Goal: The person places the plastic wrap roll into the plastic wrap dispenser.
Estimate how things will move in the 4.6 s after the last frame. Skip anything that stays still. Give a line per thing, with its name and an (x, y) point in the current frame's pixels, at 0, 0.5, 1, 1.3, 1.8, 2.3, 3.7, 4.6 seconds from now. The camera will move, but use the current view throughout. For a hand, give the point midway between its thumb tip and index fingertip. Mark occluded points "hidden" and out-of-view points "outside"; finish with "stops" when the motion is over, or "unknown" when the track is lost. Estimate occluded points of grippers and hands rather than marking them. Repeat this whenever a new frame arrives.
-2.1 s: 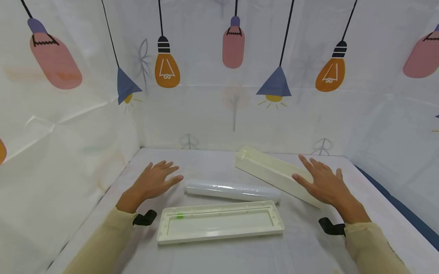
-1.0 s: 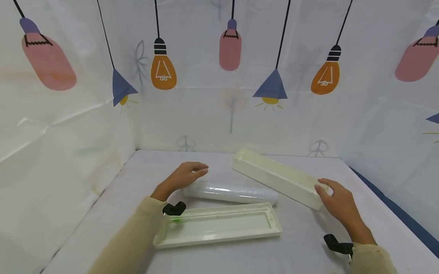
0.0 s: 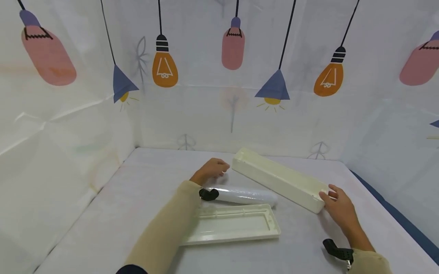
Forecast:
cream plastic dispenser box: (278, 179) (278, 179) (279, 179) (279, 179) (279, 177) (281, 177) (277, 174) (269, 172)
left hand: (229, 168) (236, 160) (239, 162) (238, 165) (238, 161) (238, 160) (234, 158) (226, 157)
right hand: (331, 190) (331, 190) (331, 190) (330, 191) (330, 191) (333, 190) (327, 187) (317, 181)

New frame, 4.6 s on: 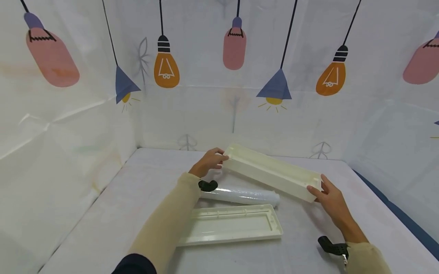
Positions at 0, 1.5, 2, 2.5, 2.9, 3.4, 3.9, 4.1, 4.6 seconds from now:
cream plastic dispenser box: (271, 172) (255, 167) (247, 167) (241, 169) (234, 168) (231, 172) stops
left hand: (228, 157) (210, 158) (203, 161) (197, 163) (190, 164) (186, 168) (186, 169) stops
right hand: (319, 181) (300, 170) (292, 169) (285, 170) (280, 169) (276, 172) (276, 174) stops

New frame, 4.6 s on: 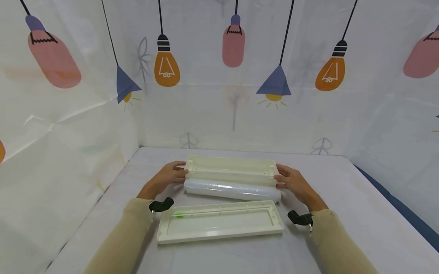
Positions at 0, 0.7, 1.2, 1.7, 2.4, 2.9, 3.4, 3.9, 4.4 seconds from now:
left hand: (187, 169) (180, 172) (178, 176) (182, 186) (185, 187) (185, 188) (185, 189) stops
right hand: (276, 172) (282, 177) (289, 181) (287, 190) (281, 192) (281, 194) stops

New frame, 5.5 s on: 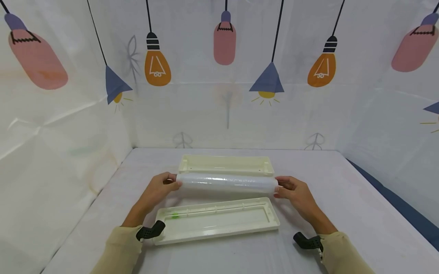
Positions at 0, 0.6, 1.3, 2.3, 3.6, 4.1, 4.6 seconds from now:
plastic wrap roll: (227, 183) (227, 177) (227, 171) (228, 162) (228, 157) stops
left hand: (178, 185) (180, 178) (179, 172) (181, 160) (183, 157) stops
right hand: (276, 186) (276, 180) (275, 171) (275, 162) (270, 158) stops

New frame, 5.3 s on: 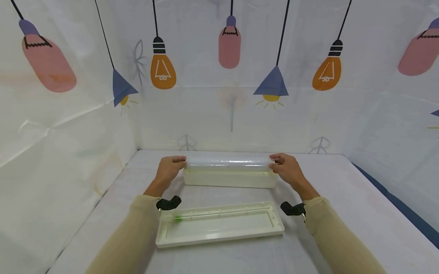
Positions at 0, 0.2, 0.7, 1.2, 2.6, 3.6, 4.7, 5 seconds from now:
cream dispenser lid with green slide cutter: (220, 224) (220, 224) (220, 224) (220, 224) (220, 224) (220, 224) (222, 219) (224, 213)
left hand: (184, 161) (184, 161) (184, 162) (185, 163) (180, 170) (174, 193) (174, 211) (177, 202)
right hand: (272, 162) (271, 162) (271, 162) (272, 164) (278, 173) (274, 201) (273, 206) (275, 200)

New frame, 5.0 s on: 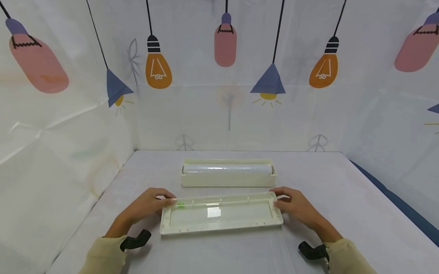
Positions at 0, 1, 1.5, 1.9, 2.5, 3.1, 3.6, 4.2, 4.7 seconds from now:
cream dispenser lid with green slide cutter: (222, 213) (224, 197) (224, 192) (226, 191) (226, 184) (230, 174) (230, 166) (233, 164) (232, 162)
left hand: (174, 203) (173, 185) (172, 181) (173, 182) (171, 176) (174, 169) (175, 164) (182, 160) (182, 161)
right hand: (273, 199) (280, 186) (278, 186) (281, 183) (283, 179) (289, 169) (288, 163) (288, 165) (284, 163)

